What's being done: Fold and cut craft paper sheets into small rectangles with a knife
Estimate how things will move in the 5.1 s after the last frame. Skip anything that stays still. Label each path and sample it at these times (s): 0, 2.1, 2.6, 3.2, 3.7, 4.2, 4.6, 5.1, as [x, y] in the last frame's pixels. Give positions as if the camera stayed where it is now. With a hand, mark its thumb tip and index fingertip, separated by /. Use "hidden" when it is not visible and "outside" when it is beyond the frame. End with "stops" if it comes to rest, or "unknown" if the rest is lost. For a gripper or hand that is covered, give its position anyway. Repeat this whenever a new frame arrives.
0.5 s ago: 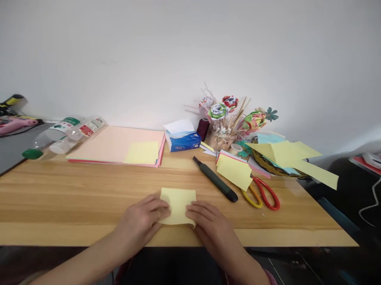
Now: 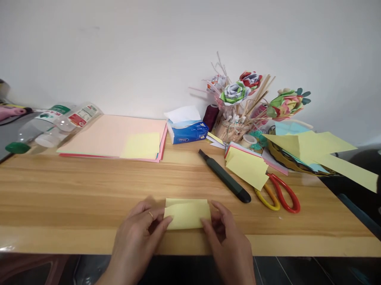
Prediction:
yellow paper sheet: [187, 214] [187, 213] [187, 211] [187, 212] [185, 206] [187, 212] stops
right hand: [205, 217]/[210, 205] [210, 213]/[203, 212] [213, 209]/[203, 213] [209, 208]/[202, 211] [211, 212]/[200, 204] [210, 214]/[201, 202] [180, 252]/[182, 222] [203, 254]/[202, 227]

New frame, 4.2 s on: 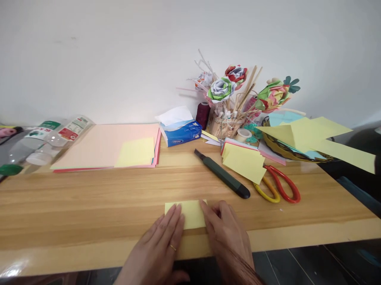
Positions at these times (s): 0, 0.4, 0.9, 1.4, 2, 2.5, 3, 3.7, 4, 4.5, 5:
yellow paper sheet: [187, 215] [189, 214] [188, 215] [187, 219] [165, 212] [172, 199] stops
dark green utility knife: [223, 174] [223, 174] [223, 174] [223, 174] [212, 167] [219, 225] [214, 242] [211, 240] [210, 238] [209, 231] [206, 220]
left hand: [191, 271]/[186, 218] [161, 239]/[180, 221] [171, 244]/[181, 221] [157, 253]/[176, 237] [159, 218]/[176, 207] [175, 210]/[179, 189] [172, 208]/[184, 192] [175, 216]/[188, 201] [175, 217]/[183, 189] [176, 216]/[178, 184] [176, 216]/[175, 182]
right hand: [210, 214]/[201, 202] [181, 258]/[182, 226] [205, 256]/[202, 229] [203, 259]/[206, 226] [222, 180]/[222, 167] [245, 257]/[228, 222] [247, 270]/[216, 242] [253, 279]/[215, 241] [245, 270]/[214, 238] [239, 260]/[211, 230] [239, 251]/[207, 219]

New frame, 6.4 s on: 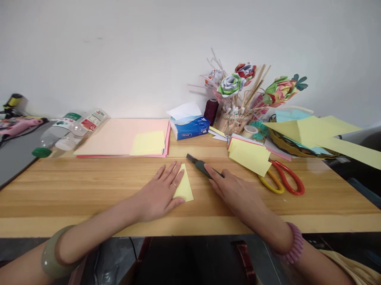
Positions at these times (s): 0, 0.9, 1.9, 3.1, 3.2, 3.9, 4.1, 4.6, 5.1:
yellow paper sheet: [183, 184] [197, 160] stops
yellow paper sheet: hidden [151, 143] hidden [184, 199] [184, 197] [186, 196] stops
dark green utility knife: [206, 169] [230, 164] [224, 164] [233, 174] stops
left hand: [185, 199]/[185, 172] [157, 155]/[159, 152] unknown
right hand: [215, 183]/[207, 166] [238, 179]/[234, 164] [226, 179]/[228, 163] [210, 214]/[203, 216] [208, 209]/[205, 215] [208, 193]/[206, 198] stops

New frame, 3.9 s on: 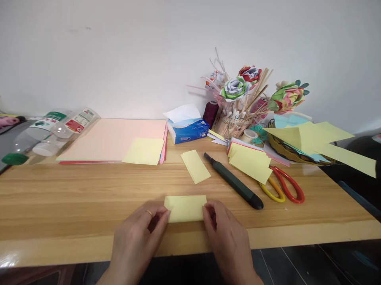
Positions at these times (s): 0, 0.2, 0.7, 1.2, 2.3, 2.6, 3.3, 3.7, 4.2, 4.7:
yellow paper sheet: [186, 209] [186, 208] [186, 207] [186, 207] [186, 208] [186, 208] [187, 206] [187, 208] [186, 210] [184, 250]
dark green utility knife: [234, 181] [234, 181] [234, 181] [234, 181] [234, 181] [234, 181] [234, 181] [234, 181] [234, 181] [223, 171]
left hand: [166, 212]/[165, 214] [166, 213]/[166, 212] [165, 212]/[163, 211] [163, 208]/[164, 210] [164, 211]/[164, 211] [165, 210]/[176, 204] [172, 233]/[187, 223] [151, 237]/[168, 220] [148, 238]/[171, 223] [160, 205]/[165, 232]
right hand: [209, 205]/[207, 210] [209, 203]/[206, 210] [210, 203]/[205, 210] [208, 204]/[204, 210] [208, 205]/[203, 213] [209, 206]/[203, 214] [188, 247]/[194, 216] [184, 257]/[195, 217] [207, 251]/[213, 214] [224, 189]/[227, 173]

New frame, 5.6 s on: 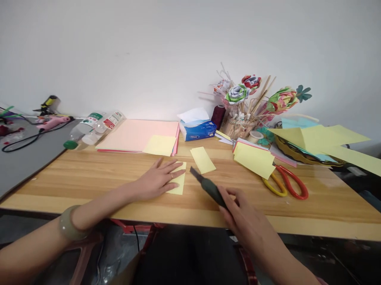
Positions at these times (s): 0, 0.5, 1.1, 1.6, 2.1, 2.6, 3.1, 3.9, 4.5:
dark green utility knife: [213, 191] [206, 216] [205, 216] [204, 216] [204, 213] [204, 204] [201, 194] [203, 182] [211, 207]
right hand: [224, 205]/[219, 186] [231, 242]/[207, 213] [229, 240]/[207, 212] [230, 244]/[206, 211] [230, 241]/[206, 208] [225, 227]/[205, 198] [217, 214]/[201, 189] [215, 199]/[203, 178] [235, 219]/[210, 201]

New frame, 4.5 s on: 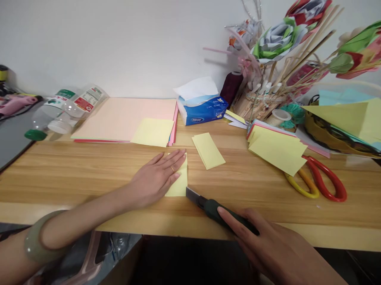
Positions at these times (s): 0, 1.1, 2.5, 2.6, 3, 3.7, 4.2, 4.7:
yellow paper sheet: [178, 177] [179, 177] [200, 158] [203, 151] [226, 137] stops
yellow paper sheet: hidden hidden hidden hidden [161, 131] [156, 134] [186, 207] [184, 192]
dark green utility knife: [219, 212] [207, 173] [275, 197] [278, 199] [210, 189] [251, 178] [280, 192] [280, 192]
left hand: [179, 174]/[187, 156] [181, 177]/[188, 153] [194, 151]/[191, 149] [197, 139]/[197, 133] [167, 144]/[164, 129] [148, 138]/[153, 136] [163, 214]/[183, 217] [165, 200]/[170, 206]
right hand: [252, 232]/[219, 208] [229, 187]/[205, 169] [288, 222]/[290, 190] [292, 225]/[295, 193] [235, 216]/[215, 188] [270, 195]/[261, 173] [214, 233]/[198, 212] [210, 201]/[206, 205]

